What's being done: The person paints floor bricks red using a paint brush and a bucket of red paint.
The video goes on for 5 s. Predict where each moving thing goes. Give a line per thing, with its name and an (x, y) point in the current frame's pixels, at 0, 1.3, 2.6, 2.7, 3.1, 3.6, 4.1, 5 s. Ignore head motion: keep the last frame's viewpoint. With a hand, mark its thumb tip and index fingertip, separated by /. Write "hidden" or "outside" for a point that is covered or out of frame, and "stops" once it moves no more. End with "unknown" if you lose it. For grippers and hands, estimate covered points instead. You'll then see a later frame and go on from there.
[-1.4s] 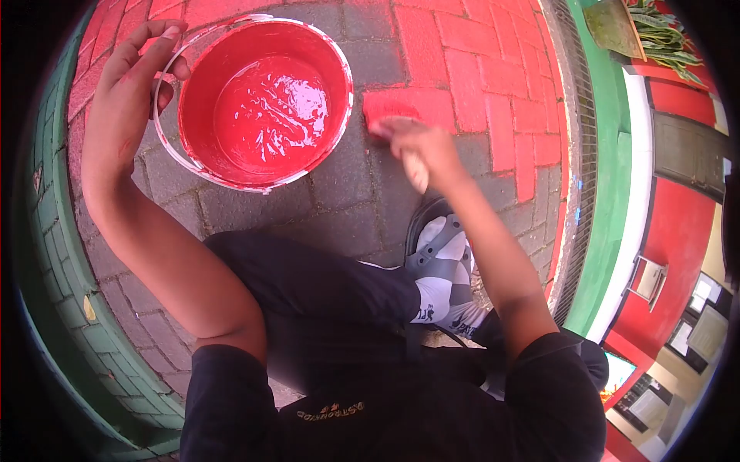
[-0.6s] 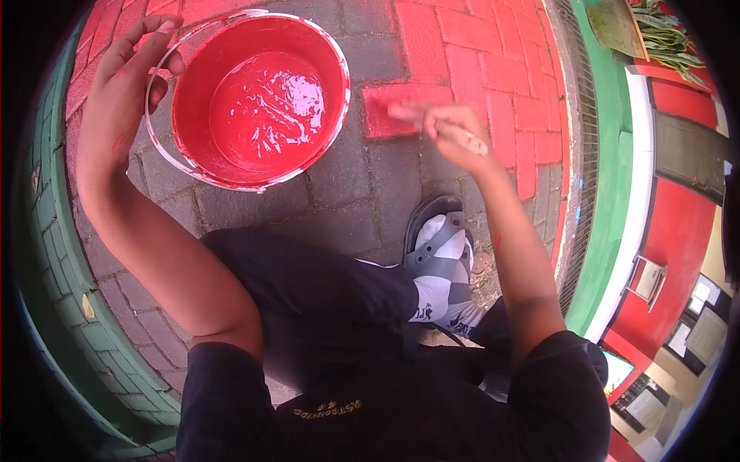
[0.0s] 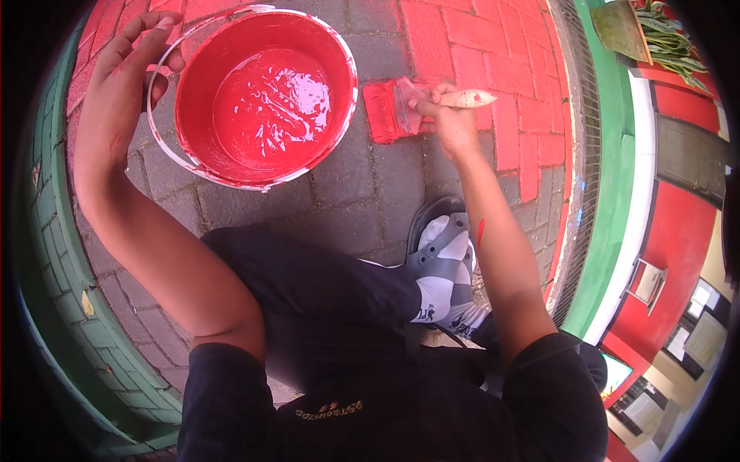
paint brush with wooden handle: (419, 105) (492, 108) (457, 109) (458, 118) (450, 104) (448, 94) (450, 97) (437, 97)
right hand: (415, 101)/(437, 99) (493, 100)/(509, 105) (454, 103)/(472, 103) (455, 109)/(472, 108) (448, 95)/(455, 93) (447, 89)/(458, 88) (450, 93)/(456, 92) (436, 89)/(445, 88)

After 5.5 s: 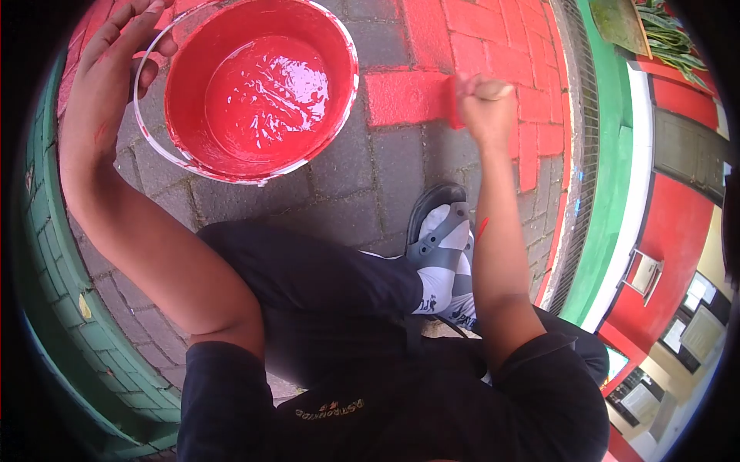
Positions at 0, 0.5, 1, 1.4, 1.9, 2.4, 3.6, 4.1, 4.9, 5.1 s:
bucket of red paint: (261, 90) (259, 89) (258, 89) (257, 89) (258, 91) (258, 95) (258, 103) (256, 106) (258, 96) (260, 96)
paint brush with wooden handle: (468, 96) (509, 111) (511, 88) (467, 78) (492, 41) (456, 41) outside (457, 35) (461, 121) (451, 93)
left hand: (153, 8)/(164, 0) (155, 9)/(169, 1) (163, 9)/(170, 1) (160, 7)/(175, 0) (166, 5)/(170, 5) (159, 6)/(173, 5) outside (146, 10)/(162, 6) (125, 13)/(143, 2) (118, 20)/(138, 10)
right hand: (459, 87)/(461, 96) (498, 105)/(504, 115) (503, 86)/(507, 95) (461, 83)/(484, 92) (485, 46)/(498, 57) (466, 45)/(480, 43) outside (464, 35)/(476, 32) (473, 125)/(488, 131) (462, 103)/(479, 97)

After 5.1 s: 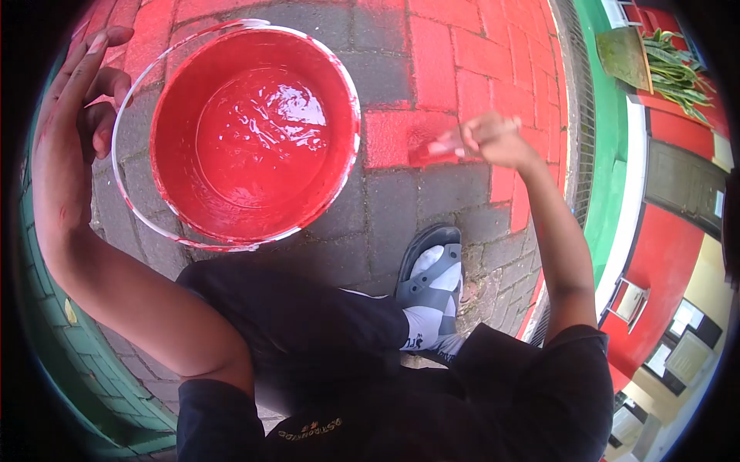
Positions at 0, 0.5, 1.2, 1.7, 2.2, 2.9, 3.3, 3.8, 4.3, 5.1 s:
bucket of red paint: (254, 136) (255, 142) (248, 128) (256, 134) (256, 134) (256, 134) (256, 134) (256, 134) (254, 134) (201, 129)
paint brush with wooden handle: (453, 142) (433, 29) (536, 173) (517, 233) (520, 225) outside outside (205, 121) (366, 90) (237, 38)
left hand: (97, 50)/(123, 33) (116, 33)/(141, 24) (93, 95)/(119, 76) (126, 335)/(137, 306) (225, 360)/(187, 335) (240, 362)/(183, 338) (152, 305)/(138, 291) (65, 123)/(96, 146) unknown
right hand: (463, 153)/(482, 150) (431, 40)/(445, 47) (536, 184)/(541, 188) (528, 233)/(529, 225) (530, 230)/(531, 220) (608, 10)/(615, 16) unknown

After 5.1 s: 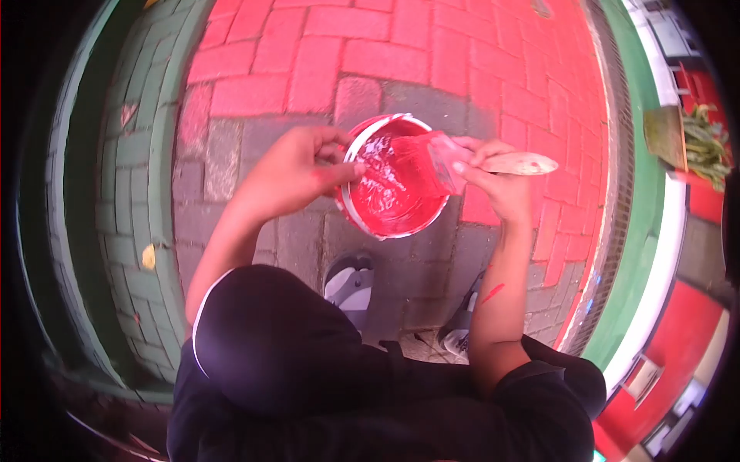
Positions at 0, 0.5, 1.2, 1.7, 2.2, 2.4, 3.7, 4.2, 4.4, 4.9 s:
paint brush with wooden handle: (460, 163) (418, 175) (529, 134) (499, 127) (506, 77) (503, 84) (506, 101) (501, 102) (506, 138) (501, 62)
left hand: (363, 165)/(362, 154) (325, 162)/(313, 145) (265, 189)/(250, 186) (311, 210)/(288, 191) (319, 196)/(301, 176) (316, 188)/(300, 168) (512, 243)/(483, 201) (486, 223)/(463, 180) (472, 229)/(446, 183) (456, 245)/(438, 195)
right hand: (460, 167)/(473, 163) (419, 189)/(425, 187) (533, 140)/(541, 141) (506, 136)/(508, 141) (510, 82)/(518, 86) (505, 94)/(510, 100) (507, 102)/(516, 104) (504, 104)/(509, 113) (512, 137)/(520, 143) (501, 67)/(509, 74)

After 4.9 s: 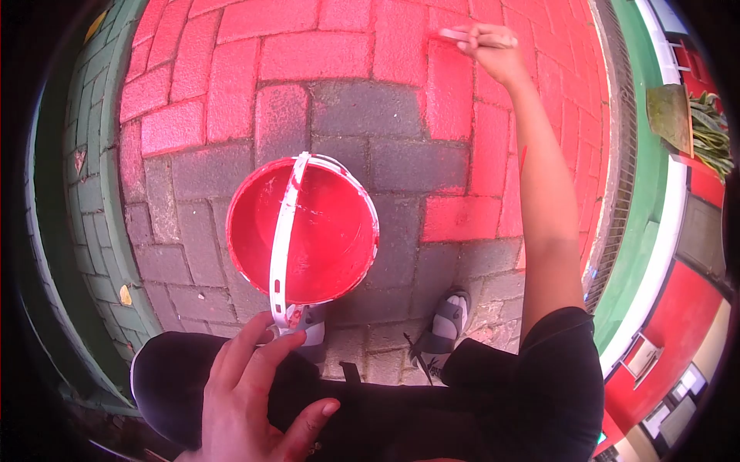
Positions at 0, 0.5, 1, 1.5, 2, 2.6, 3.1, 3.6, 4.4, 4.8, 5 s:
paint brush with wooden handle: (465, 38) (473, 167) (459, 141) (454, 159) (471, 132) (473, 115) (501, 127) (508, 127) (464, 88) (485, 100) (522, 57)
left hand: (323, 399)/(296, 338) (347, 411)/(314, 352) (360, 430)/(327, 377) (359, 434)/(325, 383) (346, 437)/(313, 387) (347, 438)/(313, 390) (353, 440)/(331, 397) (354, 444)/(326, 400) (324, 441)/(313, 378) (369, 405)/(373, 319) (400, 380)/(411, 279)
right hand: (466, 45)/(477, 54) (483, 174)/(490, 182) (473, 144)/(479, 153) (462, 161)/(466, 168) (473, 130)/(485, 136) (477, 107)/(492, 110) (496, 111)/(501, 131) (503, 118)/(512, 130) (471, 95)/(473, 102) (486, 102)/(505, 100) (510, 55)/(523, 64)

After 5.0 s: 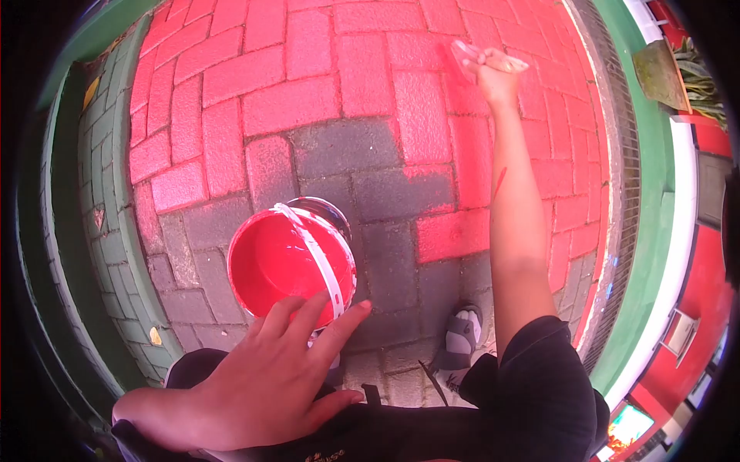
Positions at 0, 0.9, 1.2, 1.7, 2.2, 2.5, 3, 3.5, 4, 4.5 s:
bucket of red paint: (291, 263) (256, 277) (237, 277) (236, 256) (237, 250) (236, 251) (235, 260) stops
paint brush with wooden handle: (475, 61) (470, 196) (370, 218) (428, 203) (469, 195) (365, 210) (399, 225) (466, 191) (410, 203) (358, 203)
left hand: (357, 392)/(355, 305) (176, 395)/(174, 346) (163, 376)/(173, 338) (161, 320)/(159, 307) (161, 304)/(159, 292) (160, 303)/(158, 291) (153, 319)/(150, 305) stops
right hand: (463, 63)/(478, 68) (464, 194)/(471, 199) (373, 213)/(377, 216) (425, 187)/(430, 202) (459, 188)/(465, 199) (371, 210)/(373, 217) (410, 227)/(411, 235) (459, 184)/(458, 190) (415, 198)/(429, 202) (361, 202)/(362, 204)

